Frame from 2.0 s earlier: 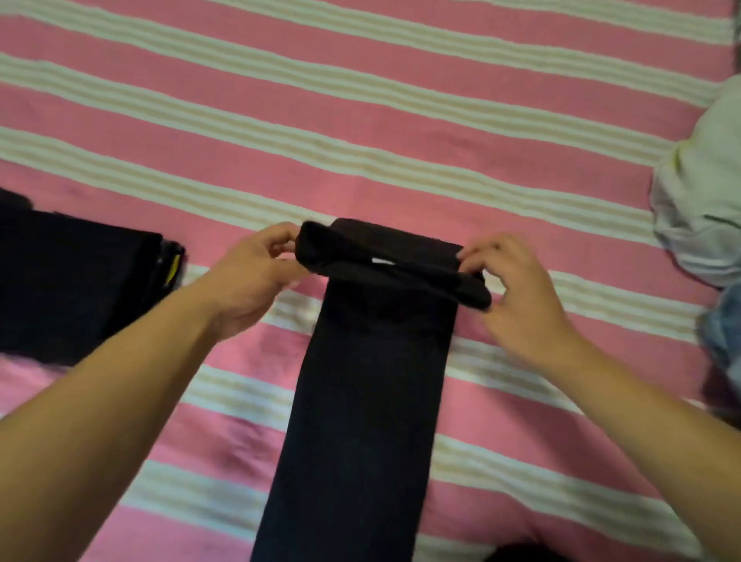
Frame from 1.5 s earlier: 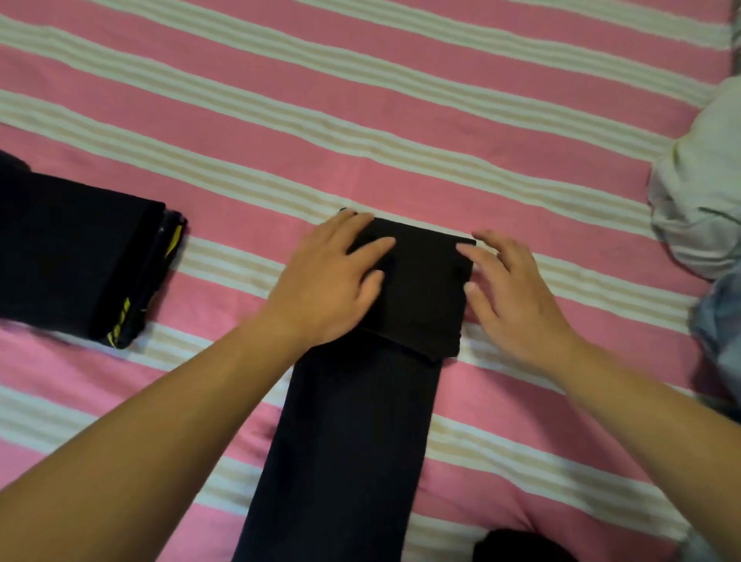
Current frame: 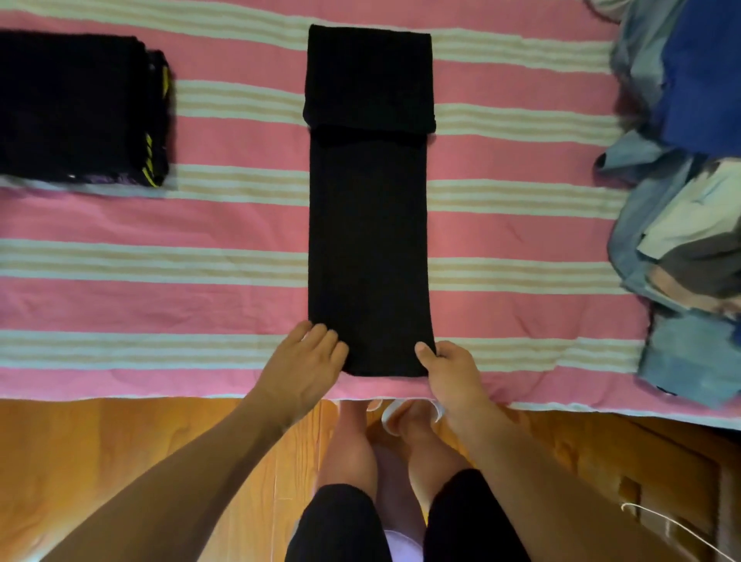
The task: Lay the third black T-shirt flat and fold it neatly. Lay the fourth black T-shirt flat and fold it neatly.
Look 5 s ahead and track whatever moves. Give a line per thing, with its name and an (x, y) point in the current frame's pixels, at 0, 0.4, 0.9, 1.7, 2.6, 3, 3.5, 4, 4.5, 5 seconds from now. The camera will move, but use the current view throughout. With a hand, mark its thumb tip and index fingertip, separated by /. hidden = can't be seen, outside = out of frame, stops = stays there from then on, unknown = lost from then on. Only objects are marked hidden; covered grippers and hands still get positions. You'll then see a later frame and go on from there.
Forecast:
plain black folded T-shirt: (369, 205) (377, 242) (373, 201) (376, 258) (380, 193) (373, 185) (373, 188) (368, 192) (147, 186) (33, 84)
left hand: (319, 365)/(330, 353) (325, 381)/(342, 371) (320, 278)/(317, 283) (308, 295)/(303, 293) (325, 200)/(325, 203) (312, 179)/(299, 165) (366, 172)/(354, 135) (310, 165)/(300, 167) (24, 140)/(49, 161) (18, 88)/outside
right hand: (422, 339)/(421, 356) (437, 377)/(434, 384) (424, 274)/(424, 277) (421, 277)/(431, 262) (447, 197)/(444, 174) (426, 170)/(427, 142) (380, 165)/(391, 125) (404, 172)/(450, 144) (186, 160)/(187, 152) (66, 72)/(64, 17)

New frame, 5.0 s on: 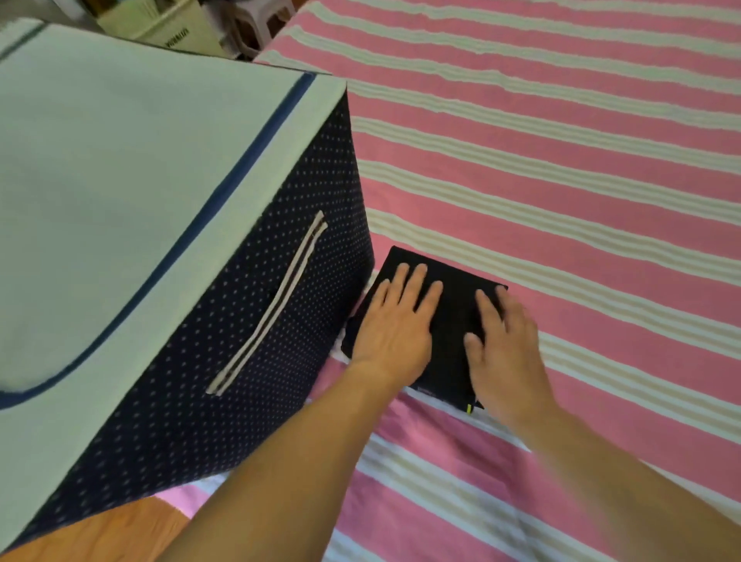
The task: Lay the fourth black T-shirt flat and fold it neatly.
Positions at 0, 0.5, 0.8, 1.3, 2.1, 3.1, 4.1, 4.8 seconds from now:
left hand: (422, 324)/(431, 275) (432, 332)/(431, 294) outside/(726, 489) unknown
right hand: (472, 329)/(486, 291) (457, 349)/(468, 306) outside unknown

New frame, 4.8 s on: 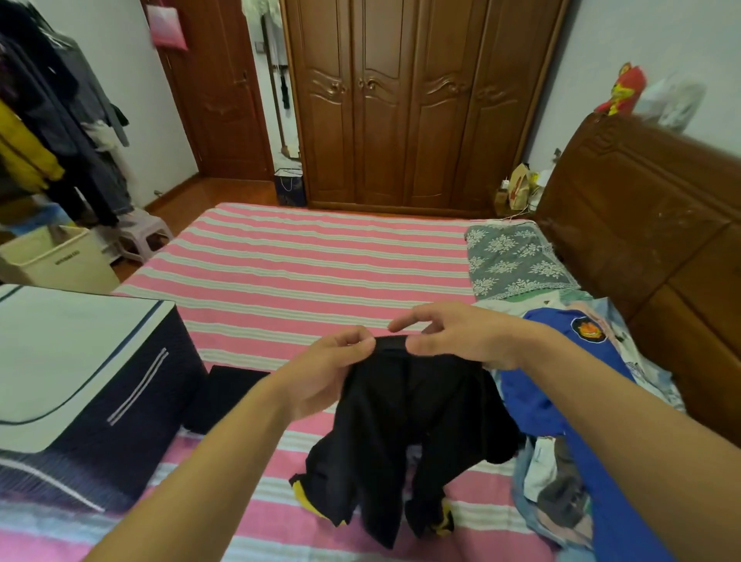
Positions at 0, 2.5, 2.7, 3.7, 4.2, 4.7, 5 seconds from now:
black T-shirt with yellow GENUINE print: (405, 423) (355, 516) (369, 351) (363, 399) (359, 419) (360, 443) (360, 443)
left hand: (382, 343)/(376, 352) (177, 496)/(189, 491) (207, 248)/(215, 232) (220, 485)/(231, 463) (207, 520)/(219, 510) (252, 525)/(249, 521) (405, 430)/(400, 415)
right hand: (398, 339)/(388, 330) (520, 534)/(510, 520) (538, 277)/(536, 264) (499, 497)/(490, 486) (498, 554)/(487, 538) (481, 526)/(486, 534) (478, 385)/(477, 387)

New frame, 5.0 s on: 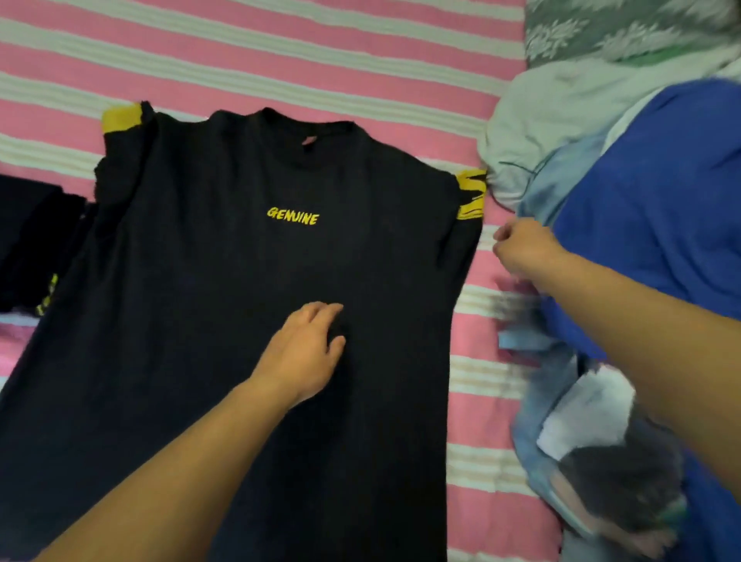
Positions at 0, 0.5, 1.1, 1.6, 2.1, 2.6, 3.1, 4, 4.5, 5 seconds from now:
black T-shirt with yellow GENUINE print: (261, 342) (284, 320) (262, 318) (259, 331) (259, 331) (258, 331) (263, 325) (222, 323) (221, 316) (196, 321)
left hand: (343, 330)/(339, 296) (377, 317)/(359, 277) (303, 257)/(324, 264) (342, 291)/(326, 281) (345, 329)/(349, 323) (351, 330)/(355, 331) (331, 271)/(327, 287) (309, 103)/(331, 115) unknown
right hand: (505, 248)/(500, 251) (511, 187)/(506, 189) (350, 255)/(334, 206) (422, 319)/(409, 308) (409, 292)/(411, 300) (437, 313)/(431, 305) (373, 202)/(363, 184) outside outside/(147, 561) outside

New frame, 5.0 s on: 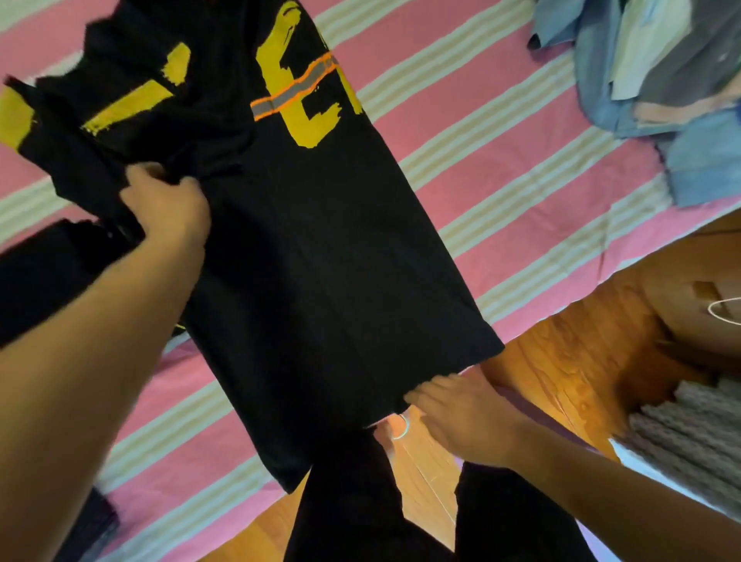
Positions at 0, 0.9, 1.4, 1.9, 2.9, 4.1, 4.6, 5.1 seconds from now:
black T-shirt with yellow GENUINE print: (295, 232) (304, 263) (288, 251) (290, 206) (270, 191) (279, 197) (279, 190) (274, 200)
left hand: (207, 198)/(188, 185) (398, 435)/(398, 438) (361, 360)/(359, 373) (173, 170)/(178, 194) (129, 146)/(144, 141) (281, 176)/(249, 171) (266, 181)/(261, 184) (267, 186)/(257, 174)
right hand: (423, 421)/(410, 399) (499, 362)/(503, 352) (451, 236)/(450, 239) outside (255, 48)/(228, 2) (232, 42)/(243, 29) (284, 30)/(287, 35) (195, 46)/(207, 48)

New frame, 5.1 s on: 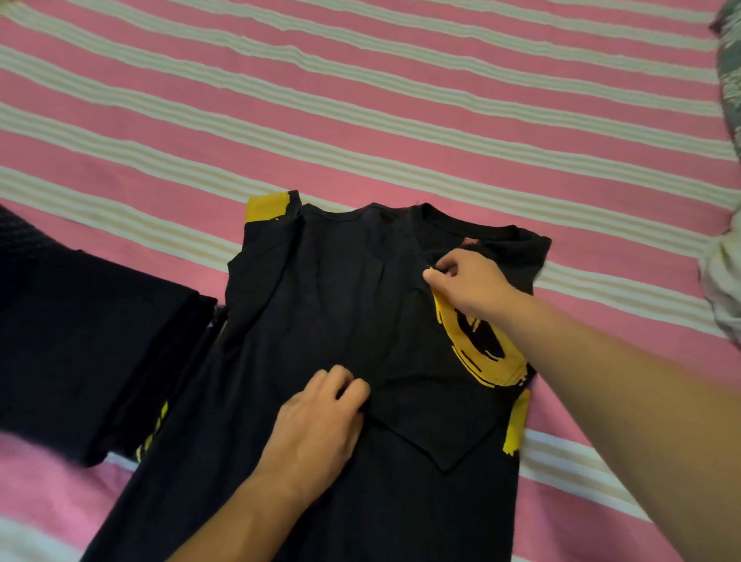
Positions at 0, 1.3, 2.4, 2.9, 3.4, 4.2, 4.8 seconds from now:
black T-shirt with yellow GENUINE print: (353, 435) (351, 419) (339, 470) (378, 519) (324, 516) outside outside
left hand: (361, 417)/(364, 401) (355, 386)/(337, 415) outside outside outside/(150, 558) outside outside
right hand: (424, 272)/(432, 277) (396, 239)/(394, 243) unknown

